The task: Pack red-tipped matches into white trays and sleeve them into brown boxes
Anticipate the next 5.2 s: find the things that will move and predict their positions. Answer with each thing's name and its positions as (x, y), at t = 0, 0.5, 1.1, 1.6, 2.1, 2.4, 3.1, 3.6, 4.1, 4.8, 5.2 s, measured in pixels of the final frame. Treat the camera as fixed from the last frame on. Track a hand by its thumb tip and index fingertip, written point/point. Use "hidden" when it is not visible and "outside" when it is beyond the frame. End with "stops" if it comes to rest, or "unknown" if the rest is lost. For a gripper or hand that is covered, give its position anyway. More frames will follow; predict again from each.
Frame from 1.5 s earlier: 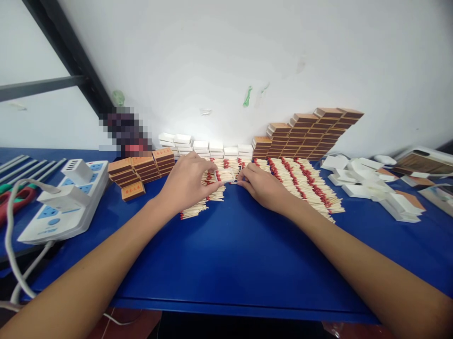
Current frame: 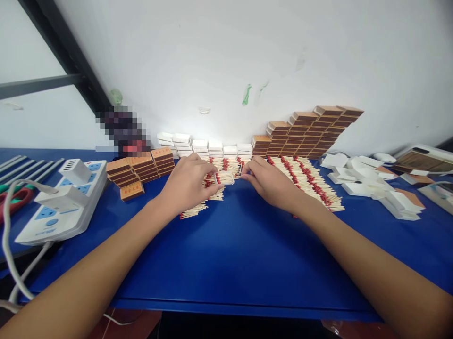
white tray filled with matches: (225, 178) (229, 181) (224, 172) (227, 178) (233, 184) (225, 174) (224, 172) (234, 188) (224, 172) (225, 176) (234, 186)
left hand: (222, 185)/(216, 177) (227, 189)/(222, 179) (218, 179)/(213, 172) (223, 188)/(218, 178) (229, 194)/(224, 183) (223, 181)/(216, 175) (217, 179)/(212, 173) (229, 195)/(227, 185) (219, 180)/(214, 173) (219, 184)/(214, 176) (231, 195)/(223, 186)
right hand: (245, 175)/(243, 178) (238, 175)/(235, 179) (220, 199)/(220, 202) (238, 184)/(239, 185) (239, 180)/(238, 180) (235, 183)/(230, 179) (227, 198)/(228, 201) (240, 180)/(240, 182) (227, 193)/(225, 194) (231, 191)/(231, 194) (238, 180)/(238, 182)

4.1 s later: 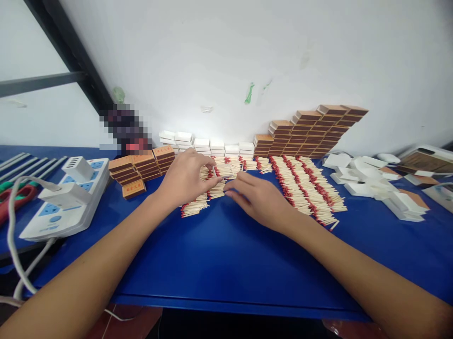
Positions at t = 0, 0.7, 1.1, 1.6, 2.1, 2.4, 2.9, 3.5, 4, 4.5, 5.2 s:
white tray filled with matches: (226, 170) (227, 175) (236, 185) (231, 178) (225, 170) (226, 171) (228, 176) (232, 179) (236, 188) (238, 197) (239, 202)
left hand: (220, 178)/(215, 171) (221, 182)/(216, 175) (233, 194)/(225, 185) (227, 187)/(223, 176) (219, 177)/(214, 172) (219, 178)/(215, 170) (223, 183)/(218, 176) (228, 188)/(224, 177) (234, 195)/(230, 187) (237, 207)/(233, 195) (239, 212)/(233, 195)
right hand: (228, 192)/(226, 192) (232, 190)/(233, 193) (239, 179)/(240, 181) (242, 179)/(236, 179) (224, 197)/(221, 198) (225, 198)/(225, 200) (239, 181)/(239, 183) (239, 183)/(237, 185) (241, 184)/(243, 185) (240, 198)/(246, 198) (239, 196)/(242, 193)

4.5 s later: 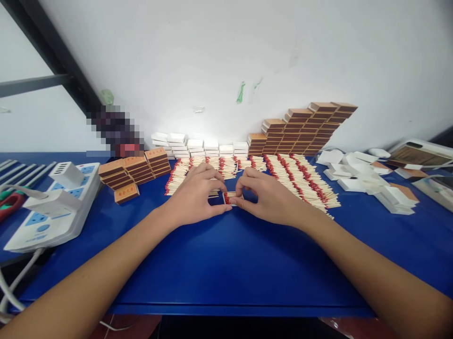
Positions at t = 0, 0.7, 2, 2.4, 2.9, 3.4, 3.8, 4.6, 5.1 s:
white tray filled with matches: (233, 198) (234, 203) (234, 198) (234, 198) (234, 198) (244, 192) (252, 177) stops
brown matchbox sleeve: (258, 137) (258, 137) (258, 137) (258, 137) (259, 128) (245, 133) (222, 177) (228, 181) (231, 181)
left hand: (233, 208)/(227, 196) (234, 213)/(228, 196) (275, 125)/(268, 116) (270, 124)/(264, 119) (279, 130)/(269, 122) (255, 142)/(241, 130) (233, 188)/(224, 173) (234, 195)/(228, 175) (232, 195)/(228, 174)
right hand: (234, 198)/(241, 199) (233, 197)/(237, 193) (241, 211)/(242, 195) (241, 211)/(243, 196) (240, 210)/(242, 195) (251, 200)/(253, 188) (259, 185)/(259, 177) stops

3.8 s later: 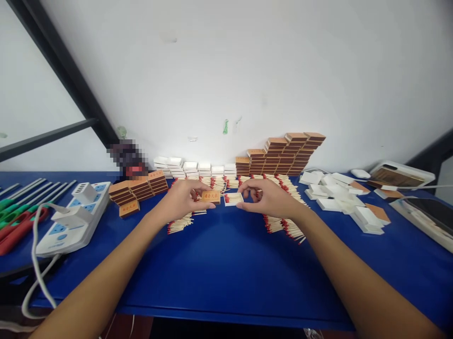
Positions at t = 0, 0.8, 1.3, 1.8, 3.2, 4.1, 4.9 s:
white tray filled with matches: (234, 199) (232, 198) (232, 197) (227, 189) hidden hidden hidden
brown matchbox sleeve: (210, 197) (214, 201) (216, 201) (215, 193) (149, 205) stops
left hand: (217, 207)/(212, 194) (216, 214)/(215, 196) (214, 214)/(215, 195) (215, 206)/(214, 187) (149, 209)/(147, 204) (165, 212)/(162, 227) (162, 225)/(160, 225)
right hand: (238, 206)/(240, 198) (235, 208)/(239, 198) (234, 205)/(239, 197) (226, 194)/(226, 184) (220, 197)/(216, 197) (219, 198)/(218, 204) (221, 198)/(220, 205)

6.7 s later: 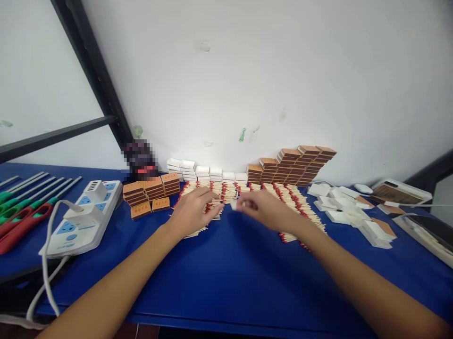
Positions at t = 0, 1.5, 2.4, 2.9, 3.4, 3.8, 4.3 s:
white matchbox tray: (238, 204) (239, 237) (235, 218) (238, 221) stops
brown matchbox sleeve: (255, 168) (262, 213) (266, 219) stops
red-tipped match: hidden hidden (258, 198) (258, 197) (236, 223) hidden hidden
left hand: (221, 204)/(217, 201) (230, 242)/(244, 230) (232, 225)/(230, 216) (235, 229)/(232, 219) stops
right hand: (239, 206)/(239, 212) (263, 224)/(256, 214) (263, 197)/(265, 202) (263, 197)/(264, 199) (244, 222)/(243, 224) (250, 213)/(250, 217) (271, 206)/(273, 212)

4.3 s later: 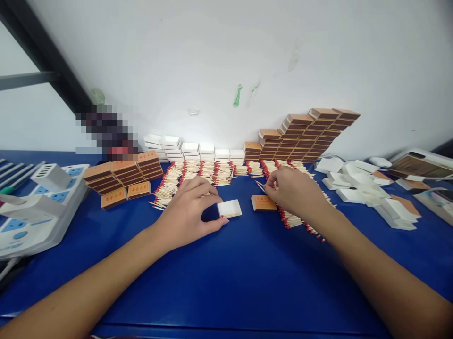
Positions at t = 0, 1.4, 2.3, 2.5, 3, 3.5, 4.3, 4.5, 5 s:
red-tipped match: hidden (258, 188) (227, 212) hidden hidden hidden hidden hidden hidden
red-tipped match: hidden hidden hidden hidden (221, 189) (228, 191) (230, 191) (230, 192) (226, 206)
right hand: (270, 187)/(272, 194) (261, 188)/(268, 194) (236, 208)/(238, 211) (237, 189)/(234, 191) (228, 187)/(227, 189) (235, 189)/(238, 193) (235, 188)/(237, 192) (237, 188)/(239, 193) (228, 200)/(232, 203)

